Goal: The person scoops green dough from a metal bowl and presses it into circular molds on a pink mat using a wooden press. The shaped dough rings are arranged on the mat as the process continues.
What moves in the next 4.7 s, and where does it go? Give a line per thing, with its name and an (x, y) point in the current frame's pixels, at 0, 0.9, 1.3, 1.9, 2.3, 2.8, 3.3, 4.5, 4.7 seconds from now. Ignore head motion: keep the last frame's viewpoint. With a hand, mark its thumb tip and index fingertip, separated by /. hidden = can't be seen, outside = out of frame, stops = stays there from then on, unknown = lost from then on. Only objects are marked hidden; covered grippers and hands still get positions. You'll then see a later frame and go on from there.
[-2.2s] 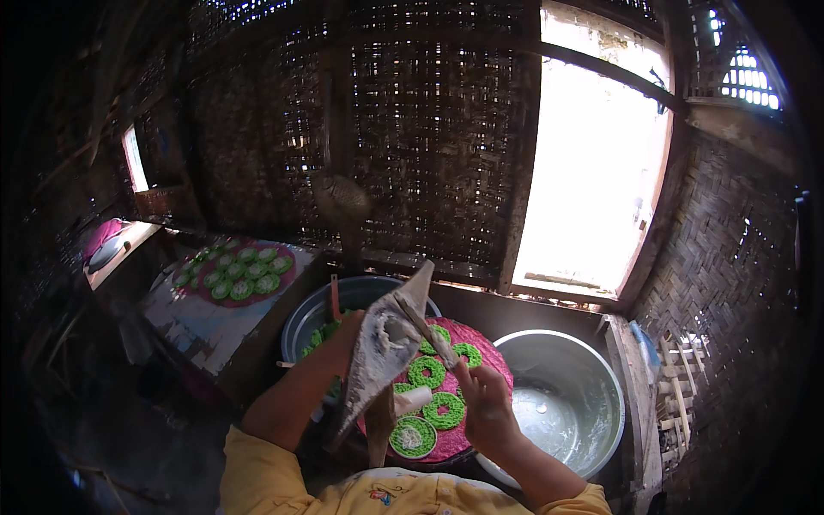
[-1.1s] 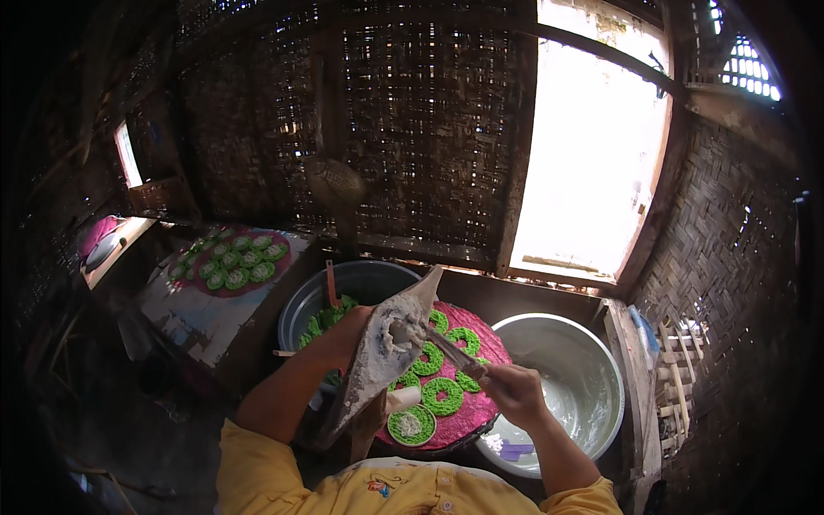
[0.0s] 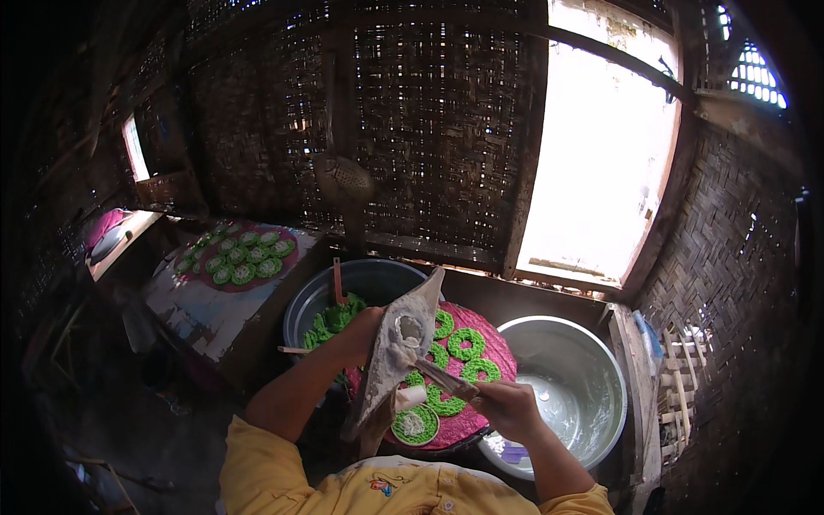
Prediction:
wooden dough press barrel with handles: (400, 340) (360, 307) (375, 312) (373, 290) (368, 287) (353, 286) (384, 293) (433, 353) (410, 338)
wooden plunger with white peg: (386, 412) (408, 372) (417, 375) (435, 358) (440, 362) (431, 357) (455, 356) (473, 394) (466, 382)
knife with wooden handle: (453, 384) (542, 401) stops
purple plastic scraper: (514, 453) (514, 453) (509, 441) (507, 446) (509, 446) (508, 447) (565, 393) (515, 412) (516, 422)
lump of white dough: (494, 443) (494, 443) (494, 443) (494, 443) (494, 438) (495, 438) (556, 382) (410, 355) (358, 351)
left hand: (402, 320)/(414, 320) (382, 346)/(379, 327) (391, 353)/(394, 332) (399, 332)/(385, 310) (371, 303)/(379, 306) (375, 322)/(374, 300) (425, 326)/(419, 308) (438, 376)/(454, 351) (423, 372)/(440, 345)
right hand: (474, 401)/(473, 388) (559, 396)/(552, 394) (528, 433)/(528, 422) (524, 443)/(522, 428) (523, 444)/(526, 433) (522, 448)/(525, 442) (573, 396)/(566, 393) (524, 411)/(517, 407) (525, 424)/(520, 415)

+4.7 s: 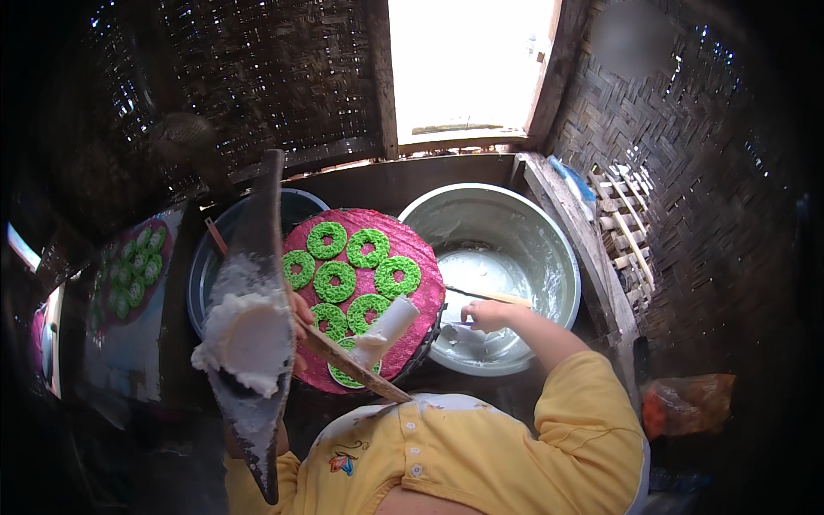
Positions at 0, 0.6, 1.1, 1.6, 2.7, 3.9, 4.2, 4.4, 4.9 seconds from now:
wooden dough press barrel with handles: (252, 337) (287, 315) (397, 293) (369, 306) (420, 325) (380, 299) (366, 305) (351, 306) (264, 315)
wooden plunger with white peg: (355, 363) (370, 351) (435, 371) (407, 402) (402, 406) (419, 393) (407, 403) (393, 401) (324, 412)
knife with wooden handle: (487, 295) (476, 277) (486, 254) (473, 310) (521, 272) (476, 299) (483, 282) (472, 315) (484, 321)
purple plastic scraper: (463, 324) (474, 348) stops
lump of white dough: (247, 337) (297, 303) (410, 275) (393, 325) (419, 312) (387, 289) (380, 275) (366, 278) (290, 285)
left hand: (291, 374)/(296, 326) (253, 335)/(262, 295) (391, 292)/(400, 252) (380, 312)/(375, 267) (438, 343)/(428, 301) (393, 306)/(385, 270) (370, 308)/(365, 271) (368, 320)/(357, 281) (287, 334)/(281, 309)
right hand: (473, 332)/(464, 322) (487, 286)/(485, 281) (518, 275)/(517, 261) (485, 334)/(485, 323) (539, 323)/(566, 294) (460, 338)/(466, 323) (477, 321)/(483, 300) (473, 360)/(471, 337) (471, 386)/(472, 365)

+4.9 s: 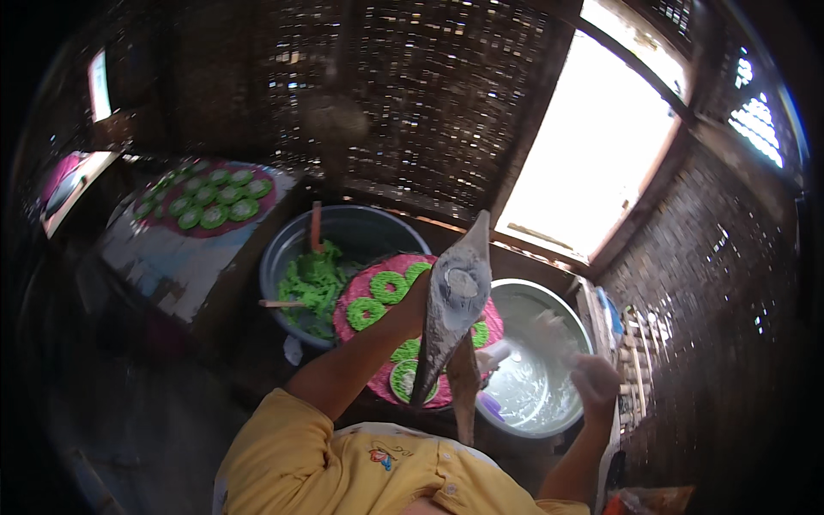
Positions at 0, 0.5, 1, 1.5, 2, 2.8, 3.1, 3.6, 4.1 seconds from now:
wooden dough press barrel with handles: (457, 291) (238, 252) (234, 246) (346, 299) (367, 292) (382, 286) (393, 288) (386, 287) (364, 262)
wooden plunger with white peg: (466, 376) (326, 363) (336, 330) (429, 285) (389, 268) (417, 260) (416, 273) (406, 275) (382, 247)
knife with wooden handle: (569, 353) hidden hidden hidden hidden (531, 421) stops
lump of white dough: (461, 283) (238, 241) (226, 247) (354, 317) hidden hidden hidden hidden hidden
left hand: (473, 310)/(473, 293) (273, 277)/(282, 260) (251, 290)/(259, 269) (356, 337)/(368, 302) (377, 326)/(386, 286) (368, 208)/(395, 175) (355, 207)/(393, 205) (343, 216)/(372, 213) (323, 185)/(354, 180)
right hand: (572, 375)/(576, 362) (523, 359)/(527, 346) (435, 338)/(362, 337) (408, 329)/(454, 252) (372, 340)/(380, 271) (459, 297)/(414, 317) (443, 292)/(422, 313) (436, 309)/(431, 316) (412, 272)/(398, 290)

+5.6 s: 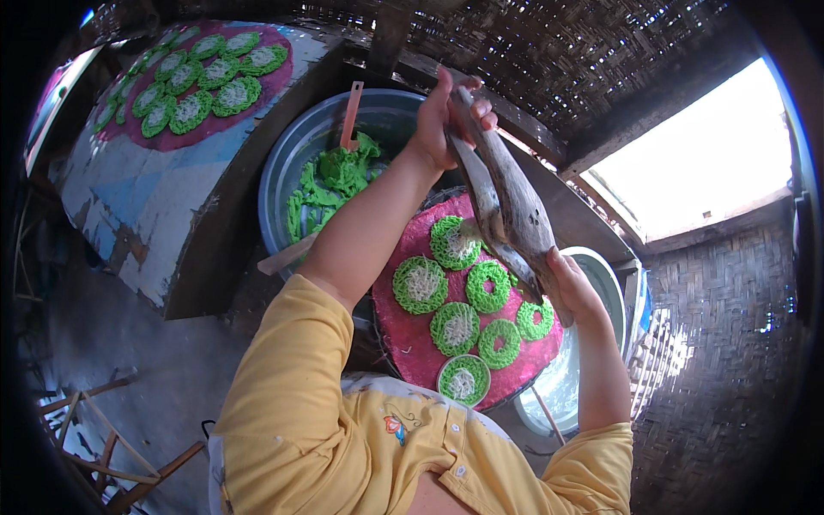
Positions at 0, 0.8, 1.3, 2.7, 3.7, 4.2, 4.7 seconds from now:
wooden dough press barrel with handles: (487, 216) (549, 217) (577, 229) (546, 276) (555, 336) (569, 356) (580, 349)
wooden plunger with white peg: (520, 209) (577, 212) (605, 222) (570, 268) (576, 337) (591, 356) (599, 353)
left hand: (432, 66)/(485, 76) (504, 80)/(541, 95) (559, 72)/(602, 98) (516, 122)/(555, 146) (558, 202)/(598, 232) (567, 206)/(615, 245) (566, 313)/(542, 336)
right hand: (549, 247)/(524, 251) (598, 239)/(577, 265) (619, 259)/(586, 265) (586, 298)/(558, 314) (590, 365)/(564, 392) (603, 382)/(574, 407) (614, 392)/(582, 410)

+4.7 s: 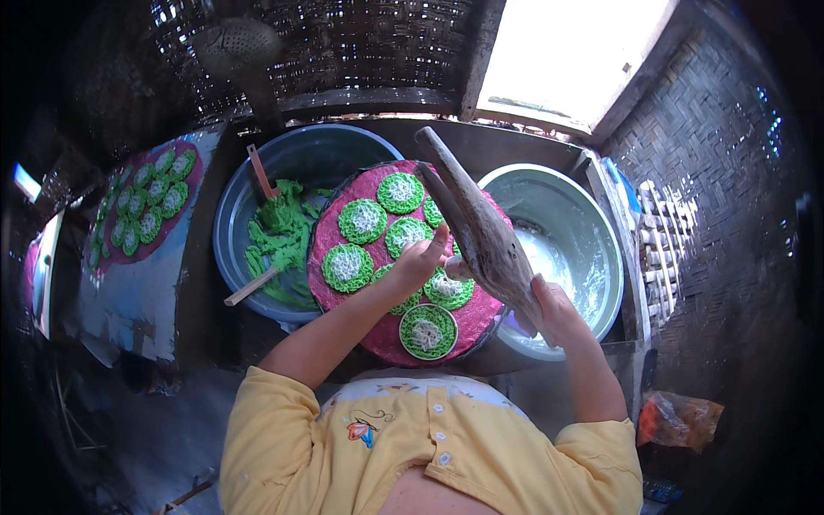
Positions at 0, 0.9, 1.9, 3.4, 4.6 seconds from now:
wooden dough press barrel with handles: (463, 247) (537, 228) (492, 373) (263, 393) (275, 377)
wooden plunger with white peg: (492, 242) (564, 230) (628, 391) (420, 424) (415, 414)
left hand: (432, 223)/(450, 259) (485, 285)/(477, 225) (477, 402)/(475, 366) (314, 432)/(312, 397) (325, 414)/(323, 381)
right hand: (535, 274)/(518, 311) (598, 269)/(558, 293) (610, 386)/(662, 278) (527, 409)/(544, 386) (447, 448)/(447, 453)

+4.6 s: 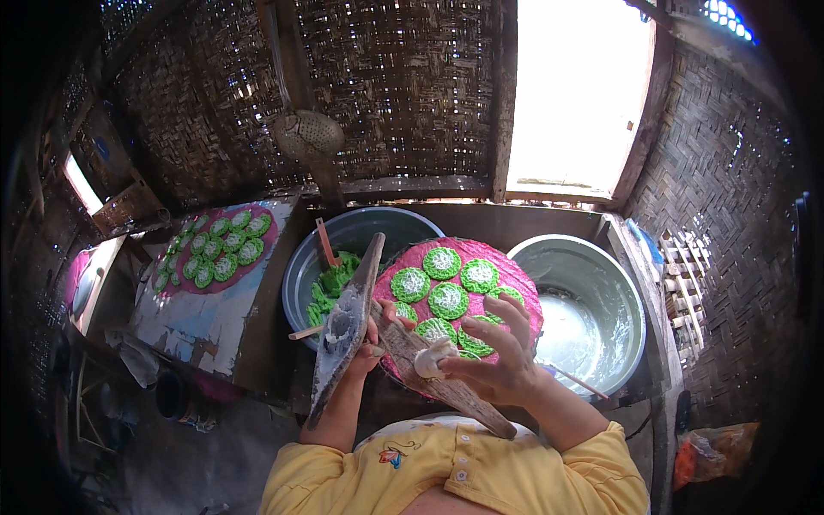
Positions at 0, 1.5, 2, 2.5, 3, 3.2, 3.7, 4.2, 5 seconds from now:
wooden dough press barrel with handles: (345, 330) (375, 323) (373, 288) (350, 365) (358, 389) (303, 377) (309, 386) (321, 387) (331, 368)
wooden plunger with white peg: (430, 368) (447, 358) (441, 350) (399, 360) (344, 452) (315, 448) (353, 438) (354, 434) (356, 419)
knife with wooden handle: (577, 381) (577, 381) (604, 322) (559, 342) (430, 452) (428, 462) (376, 385) (403, 384) (403, 396)
left hand: (372, 355)/(374, 341) (381, 343)/(389, 325) (367, 340)/(383, 312) (362, 356)/(347, 323) (362, 401)/(352, 369) (315, 390)/(302, 355) (315, 381)/(321, 358) (319, 371)/(334, 353) (347, 377)/(344, 337)
right hand: (446, 379)/(441, 362) (567, 318)/(570, 303) (614, 332)/(610, 331) (584, 355)/(570, 324) (419, 432)/(400, 408) (473, 423)/(452, 411) (449, 402)/(411, 379) (446, 384)/(432, 363) (438, 393)/(422, 374)

